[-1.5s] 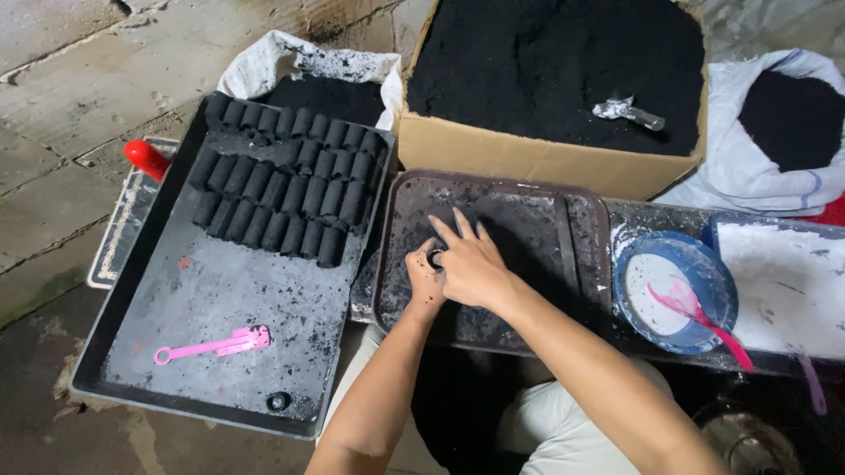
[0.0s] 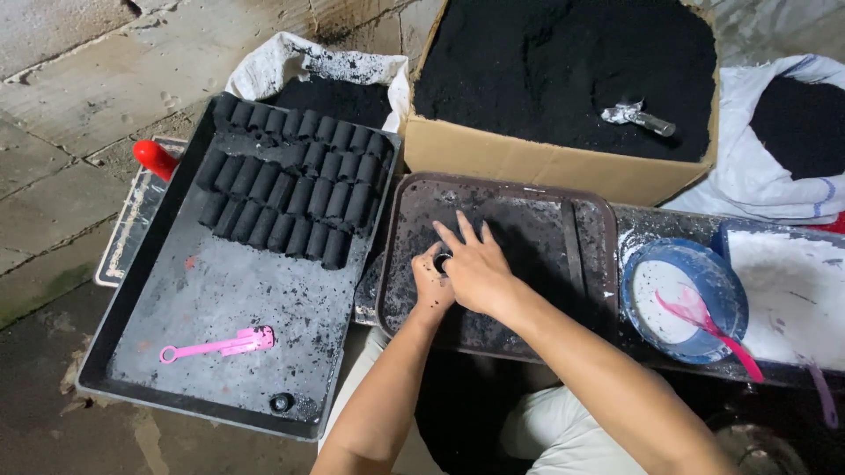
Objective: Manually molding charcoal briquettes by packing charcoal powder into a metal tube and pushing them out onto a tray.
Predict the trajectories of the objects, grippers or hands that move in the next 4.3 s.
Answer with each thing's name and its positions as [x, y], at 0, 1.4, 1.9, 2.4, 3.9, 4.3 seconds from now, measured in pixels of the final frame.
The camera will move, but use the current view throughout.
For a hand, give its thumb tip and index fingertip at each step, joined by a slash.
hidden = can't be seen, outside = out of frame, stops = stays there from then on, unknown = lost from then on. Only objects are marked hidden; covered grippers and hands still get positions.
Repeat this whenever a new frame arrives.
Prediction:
right hand: [445, 287]/[451, 271] [455, 292]/[447, 277] [493, 276]/[506, 252] [495, 291]/[494, 286] [448, 270]/[449, 265] [447, 275]/[443, 263]

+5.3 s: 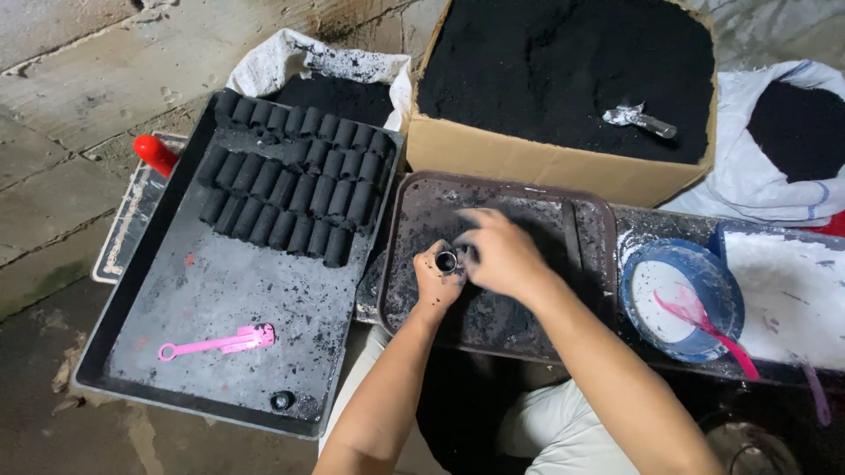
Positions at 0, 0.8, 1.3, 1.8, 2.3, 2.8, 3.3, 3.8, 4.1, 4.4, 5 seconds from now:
left hand: [460, 253]/[451, 263] [456, 248]/[453, 261] [458, 253]/[451, 263] [439, 262]/[443, 268] [458, 249]/[455, 263] stops
right hand: [472, 258]/[465, 246] [502, 271]/[503, 268] [459, 257]/[459, 242] [450, 272]/[449, 264] [452, 272]/[445, 265] [466, 266]/[457, 255] [461, 277]/[451, 266] [461, 275]/[453, 261] [458, 281]/[453, 265] [454, 279]/[448, 265] [464, 283]/[447, 267]

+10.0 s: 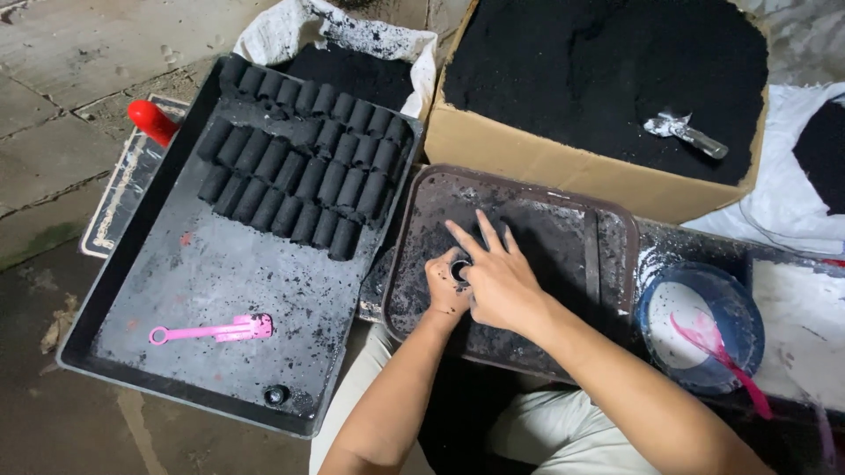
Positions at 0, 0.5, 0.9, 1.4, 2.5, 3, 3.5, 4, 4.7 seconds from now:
long dark tamping rod: [591, 265] [591, 265] [591, 265] [591, 304] [570, 296] [573, 306] [619, 298] [655, 250] [685, 246]
left hand: [479, 264]/[463, 272] [476, 261]/[465, 271] [478, 255]/[459, 274] [467, 251]/[462, 268] stops
right hand: [479, 300]/[468, 281] [476, 299]/[464, 280] [475, 301]/[467, 283] [543, 279]/[553, 273] [570, 293]/[583, 287] [579, 356]/[593, 353] [628, 342]/[647, 344] [688, 232]/[693, 247] [704, 232]/[656, 262]

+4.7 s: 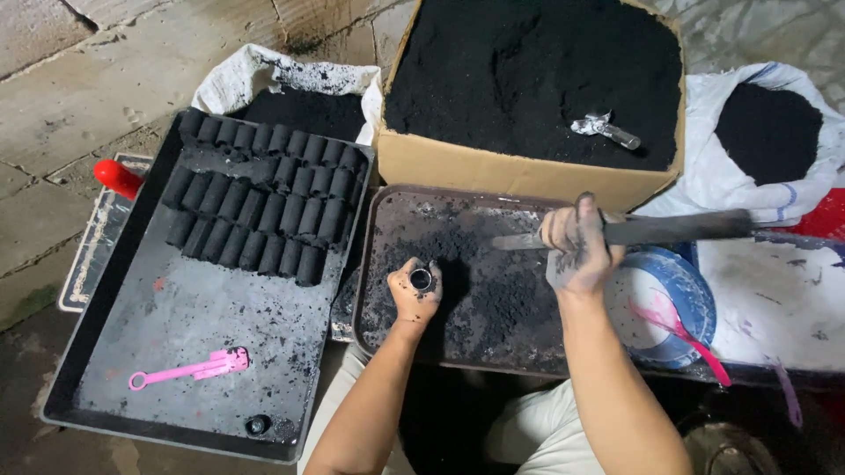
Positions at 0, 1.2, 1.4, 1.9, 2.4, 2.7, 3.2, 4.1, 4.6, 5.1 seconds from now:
long dark tamping rod: [614, 232] [455, 249] [447, 243] [437, 252] [432, 248] [425, 239] [455, 240] [442, 251] [426, 248] [434, 252]
right hand: [607, 217]/[578, 249] [438, 218]/[438, 250] [435, 202]/[436, 245] [417, 211]/[417, 255] [413, 218]/[417, 257] [390, 225]/[402, 262] [421, 219]/[429, 254] [407, 224]/[423, 272] [396, 226]/[412, 273] [400, 232]/[418, 278]

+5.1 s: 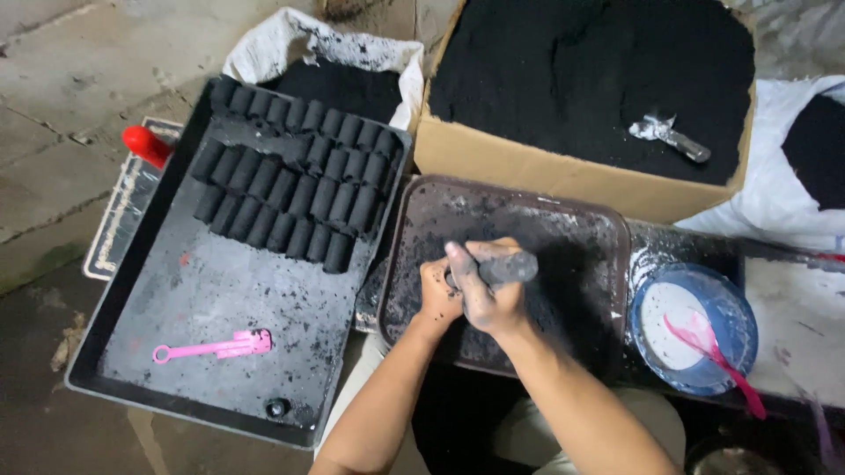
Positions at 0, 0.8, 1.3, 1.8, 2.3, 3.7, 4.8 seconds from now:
long dark tamping rod: [491, 272] [508, 265] [507, 247] [494, 260] [493, 264] [504, 265] [507, 263]
right hand: [449, 242]/[462, 290] [466, 231]/[475, 282] [469, 209]/[473, 266] [455, 224]/[466, 282] [456, 236]/[469, 287] [461, 236]/[474, 291] [463, 233]/[478, 281]

